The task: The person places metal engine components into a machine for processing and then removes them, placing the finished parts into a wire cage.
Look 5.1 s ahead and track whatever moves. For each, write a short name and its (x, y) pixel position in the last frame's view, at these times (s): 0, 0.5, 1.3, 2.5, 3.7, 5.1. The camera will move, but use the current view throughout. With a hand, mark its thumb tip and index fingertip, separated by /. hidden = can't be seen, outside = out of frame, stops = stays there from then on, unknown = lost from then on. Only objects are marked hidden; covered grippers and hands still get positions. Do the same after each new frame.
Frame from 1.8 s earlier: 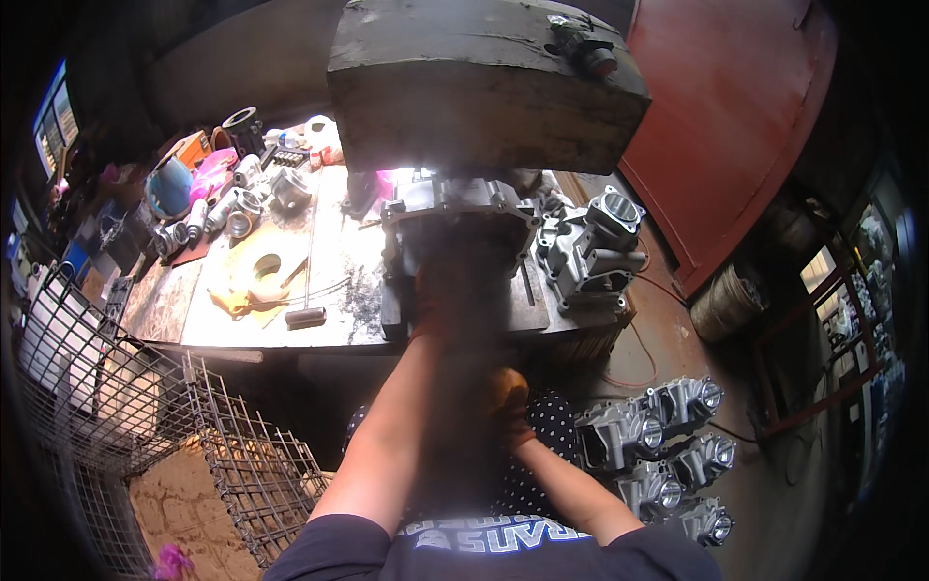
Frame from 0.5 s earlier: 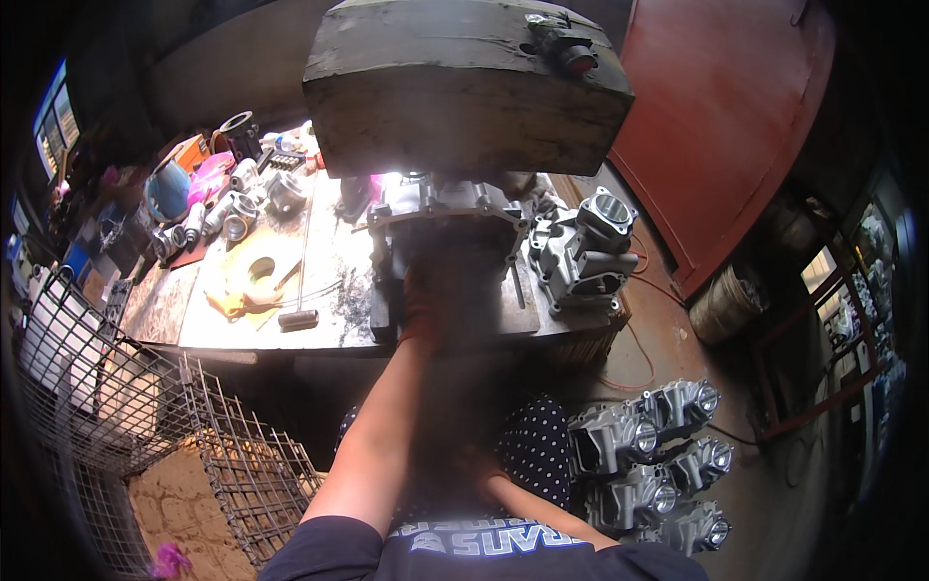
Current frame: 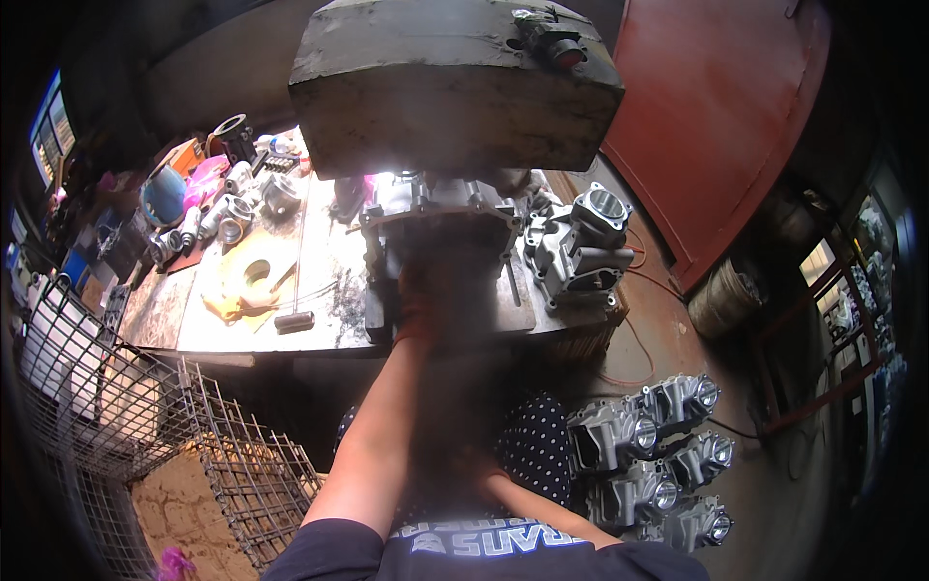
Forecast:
cast aluminium engine crankcase: (440, 241) (462, 233) (452, 252) (458, 244) (444, 241) (440, 241)
left hand: (424, 275)/(426, 253) (459, 273)/(455, 246) (452, 280)/(450, 252) (460, 266)/(454, 244) (448, 282)/(446, 254) (449, 286)/(440, 254)
right hand: (455, 459)/(453, 455) (523, 417)/(507, 402) outside outside (446, 464)/(445, 455) (452, 470)/(442, 460)

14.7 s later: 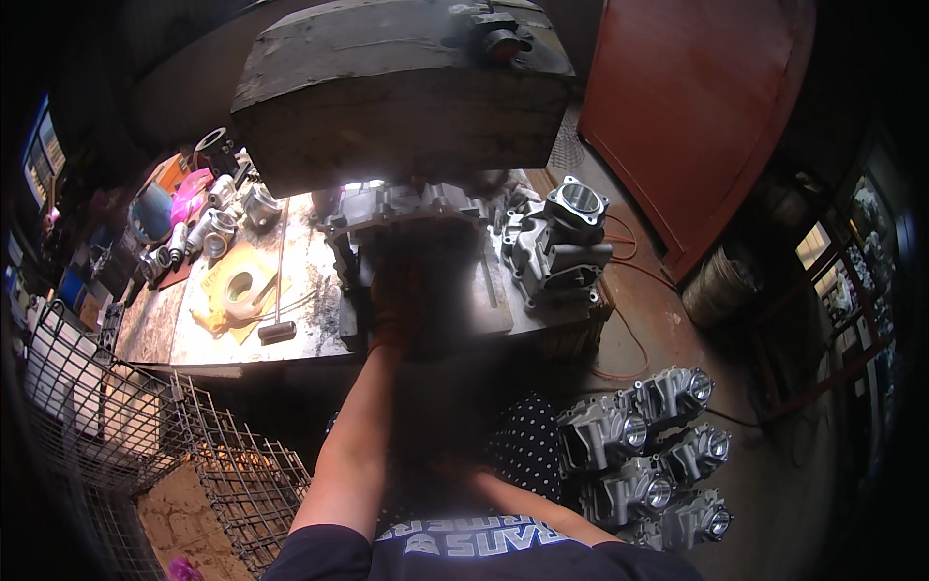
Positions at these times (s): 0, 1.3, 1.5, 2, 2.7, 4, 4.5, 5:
left hand: (421, 287)/(416, 260) (413, 281)/(412, 256) (419, 287)/(413, 261) (420, 287)/(416, 259) (420, 284)/(415, 258) (427, 284)/(421, 254) (424, 284)/(423, 257) (358, 259)/(324, 240)
right hand: (431, 473)/(426, 465) (432, 476)/(425, 463) (426, 465)/(429, 459) (428, 469)/(429, 459) (426, 465)/(429, 457) (473, 287)/(485, 269) stops

